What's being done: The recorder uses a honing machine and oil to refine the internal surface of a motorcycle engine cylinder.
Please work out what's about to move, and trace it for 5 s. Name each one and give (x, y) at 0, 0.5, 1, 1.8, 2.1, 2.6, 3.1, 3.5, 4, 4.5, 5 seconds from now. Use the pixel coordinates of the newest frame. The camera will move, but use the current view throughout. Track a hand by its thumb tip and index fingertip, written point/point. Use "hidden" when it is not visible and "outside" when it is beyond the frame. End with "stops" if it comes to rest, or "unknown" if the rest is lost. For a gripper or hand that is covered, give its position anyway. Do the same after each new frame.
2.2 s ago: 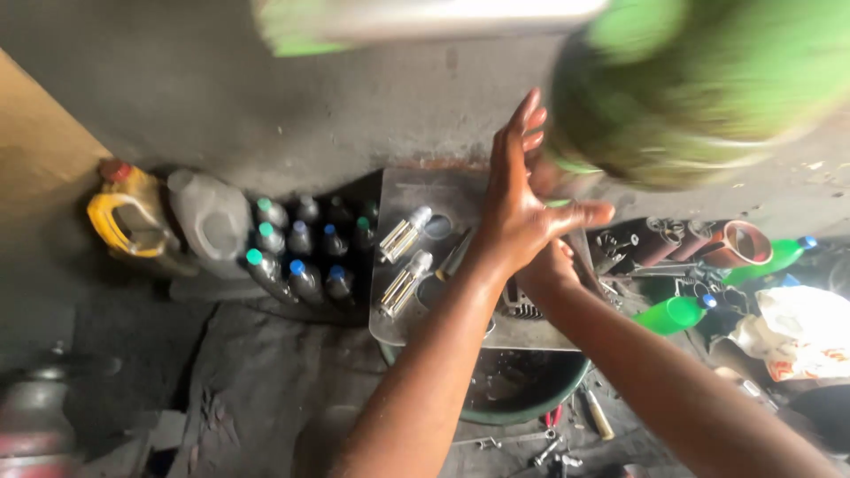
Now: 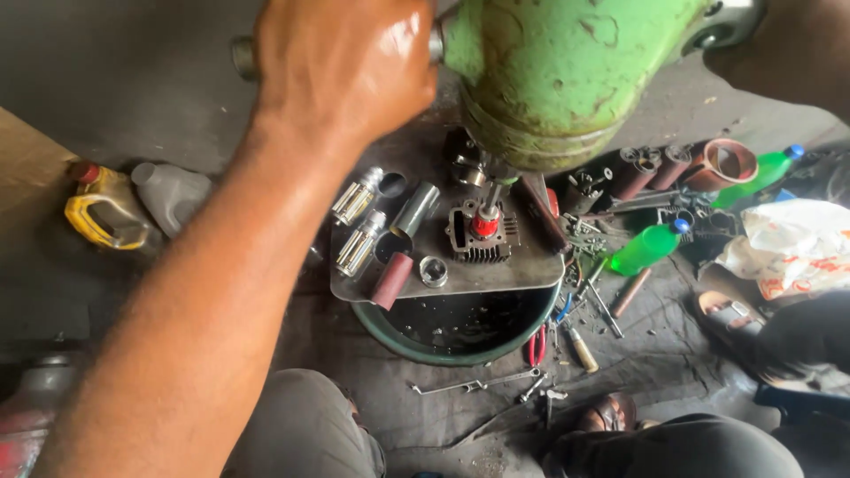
green honing machine: (558, 73) (543, 66) (544, 75) (540, 71) (531, 31) (537, 44) (545, 43) (543, 38) (552, 36) (547, 28) outside
left hand: (406, 57)/(396, 35) (401, 32)/(402, 31) (406, 40)/(410, 30) (405, 66)/(391, 55) (388, 72)/(381, 63) (393, 82)/(391, 71) (391, 69)/(384, 61) (387, 58)/(380, 51) (392, 40)/(390, 37) (393, 26)/(385, 15) (393, 3)/(394, 6)

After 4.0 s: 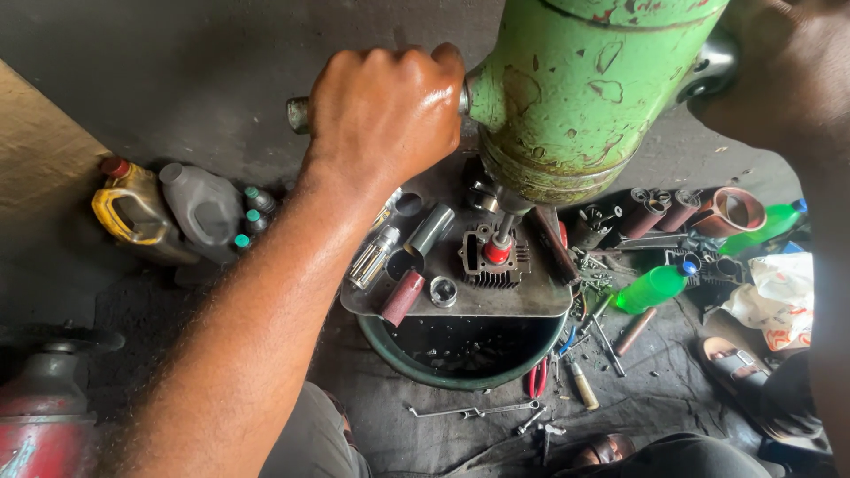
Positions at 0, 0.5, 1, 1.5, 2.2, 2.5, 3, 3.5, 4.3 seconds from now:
green honing machine: (582, 90) (577, 82) (601, 52) (596, 64) (589, 75) (581, 78) (574, 84) stops
left hand: (431, 86)/(430, 84) (433, 74)/(427, 64) (435, 54)/(436, 57) (423, 62)/(427, 63) (428, 81)/(431, 82) (423, 87)/(427, 83) (423, 101)/(425, 96) (424, 109)/(427, 105) (432, 105)/(429, 107)
right hand: (688, 82)/(693, 35) (694, 81)/(693, 25) (701, 71)/(699, 0) (703, 78)/(705, 14) (688, 84)/(700, 21) (691, 86)/(704, 30) (692, 98)/(707, 66) (692, 103)/(702, 76) (698, 107)/(694, 65)

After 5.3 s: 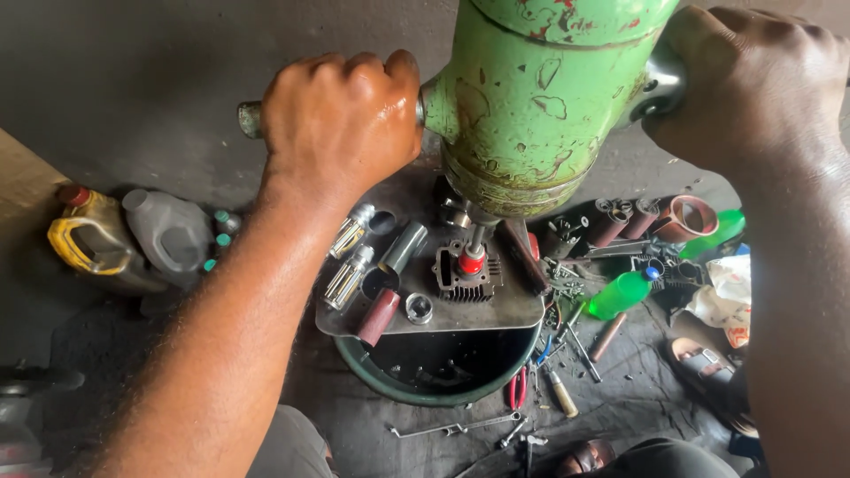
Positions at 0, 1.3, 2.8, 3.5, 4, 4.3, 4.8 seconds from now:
green honing machine: (538, 100) (544, 113) (544, 134) (544, 118) (555, 109) (546, 115) (535, 124)
left hand: (393, 106)/(386, 96) (393, 118)/(394, 111) (408, 149)/(406, 148) (408, 111)/(393, 102) (389, 79)/(390, 71) (385, 82)/(387, 74) (398, 108)/(400, 80)
right hand: (664, 91)/(682, 52) (658, 119)/(671, 68) (651, 133)/(664, 124) (650, 115)/(649, 69) (685, 95)/(679, 82) (679, 107)/(686, 71) (656, 123)/(661, 73)

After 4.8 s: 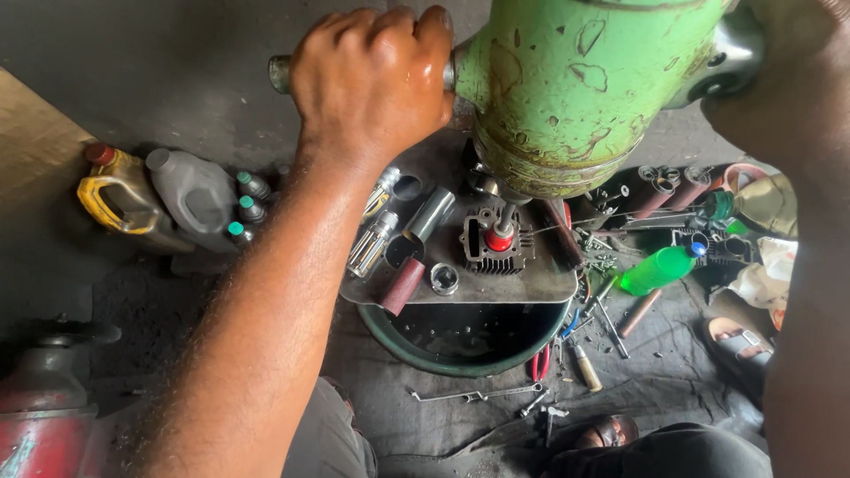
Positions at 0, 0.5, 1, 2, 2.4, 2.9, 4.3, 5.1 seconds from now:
green honing machine: (574, 90) (586, 94) (589, 106) (593, 93) (588, 92) (584, 92) (580, 114) (609, 90)
left hand: (424, 69)/(428, 36) (426, 96)/(427, 68) (439, 106)/(442, 85) (427, 63)/(430, 43) unknown
right hand: (709, 92)/(723, 34) (706, 109)/(730, 66) (696, 107)/(714, 87) unknown

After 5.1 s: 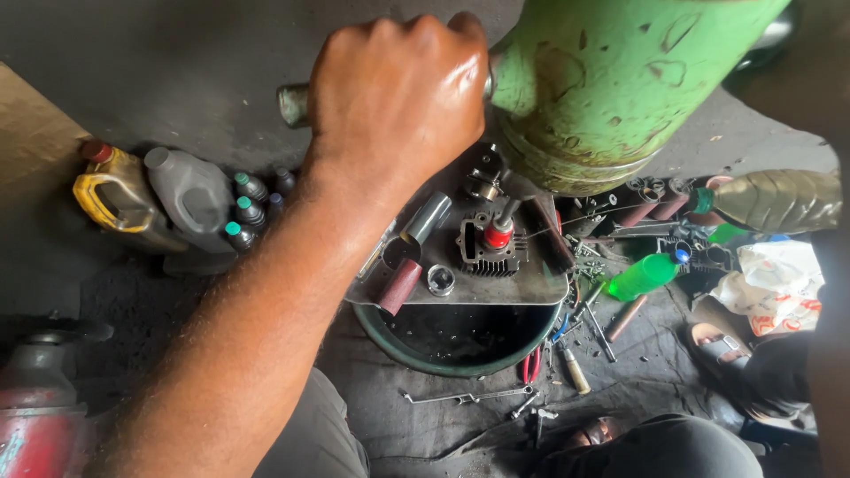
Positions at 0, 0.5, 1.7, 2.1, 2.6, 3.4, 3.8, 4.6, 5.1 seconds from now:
green honing machine: (618, 86) (610, 91) (598, 113) (603, 97) (608, 80) (585, 106) (597, 111) (600, 96) (615, 87)
left hand: (454, 59)/(445, 57) (425, 37)/(437, 35) (455, 109)/(455, 97) (440, 81)/(441, 66) (438, 43)/(439, 42) (427, 69)/(441, 53) (437, 94)/(450, 73) (437, 75)/(435, 63) (455, 34)/(455, 28)

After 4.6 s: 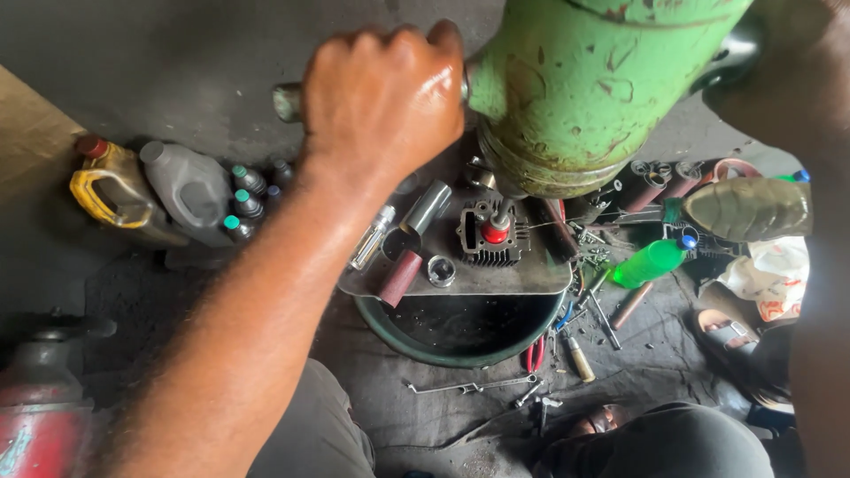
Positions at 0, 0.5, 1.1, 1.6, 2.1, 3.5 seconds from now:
green honing machine: (591, 86) (602, 75) (596, 92) (602, 104) (600, 92) (589, 98)
left hand: (426, 67)/(423, 55) (443, 24)/(442, 18) (416, 51)/(432, 35) (436, 98)/(444, 61) (434, 95)/(436, 68) (419, 79)/(433, 53)

